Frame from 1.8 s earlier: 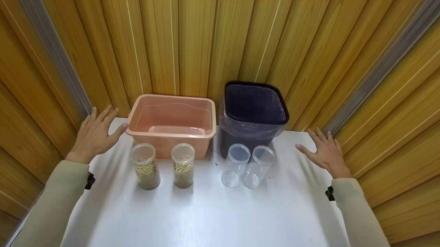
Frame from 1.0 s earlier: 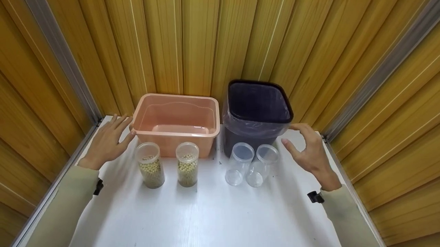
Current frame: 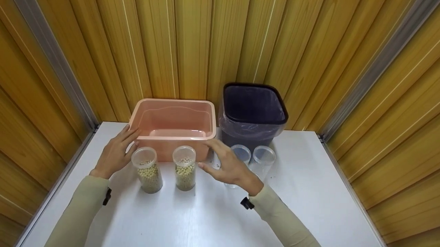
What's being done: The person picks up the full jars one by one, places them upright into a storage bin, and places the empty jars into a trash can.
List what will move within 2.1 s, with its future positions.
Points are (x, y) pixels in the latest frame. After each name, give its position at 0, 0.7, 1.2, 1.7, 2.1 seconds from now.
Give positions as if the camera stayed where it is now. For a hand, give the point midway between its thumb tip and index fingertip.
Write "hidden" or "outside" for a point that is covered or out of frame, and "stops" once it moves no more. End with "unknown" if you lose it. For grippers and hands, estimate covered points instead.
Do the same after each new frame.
clear jar filled with beans: (185, 168) (184, 168) (184, 164) (185, 150) (190, 135)
right hand: (202, 155) (181, 161) (180, 153) (182, 139) (187, 123)

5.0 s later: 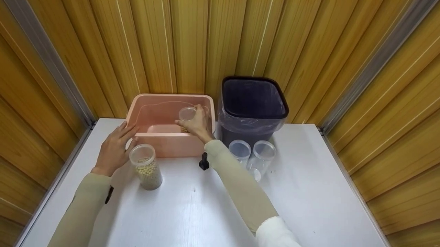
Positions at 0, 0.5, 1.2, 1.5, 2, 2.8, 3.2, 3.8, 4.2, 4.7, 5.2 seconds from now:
clear jar filled with beans: (146, 167) (146, 167) (146, 167) (146, 167) (146, 167) (146, 167) (148, 167) (149, 155) (149, 141) (148, 125) (151, 110)
right hand: (188, 117) (188, 117) (177, 116) (160, 132) (145, 159) (142, 160) (143, 158) (145, 145) (144, 131) (144, 110) (147, 96)

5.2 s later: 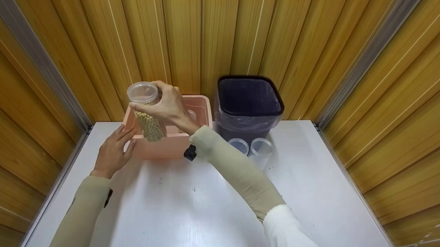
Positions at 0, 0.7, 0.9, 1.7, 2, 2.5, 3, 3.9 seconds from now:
clear jar filled with beans: (148, 113) (154, 108) (154, 114) (154, 120) (156, 120) stops
right hand: (143, 98) (150, 96) (151, 104) (153, 119) (156, 120) (157, 121) (157, 116) (154, 118)

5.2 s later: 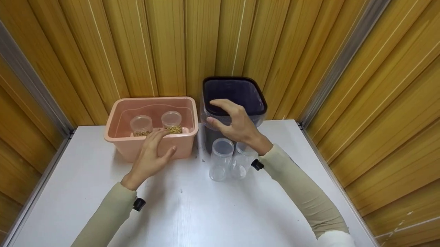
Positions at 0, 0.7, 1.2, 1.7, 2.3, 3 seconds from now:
empty clear plastic jar: (221, 160) (221, 160) (221, 160) (221, 159) (221, 158) (219, 139)

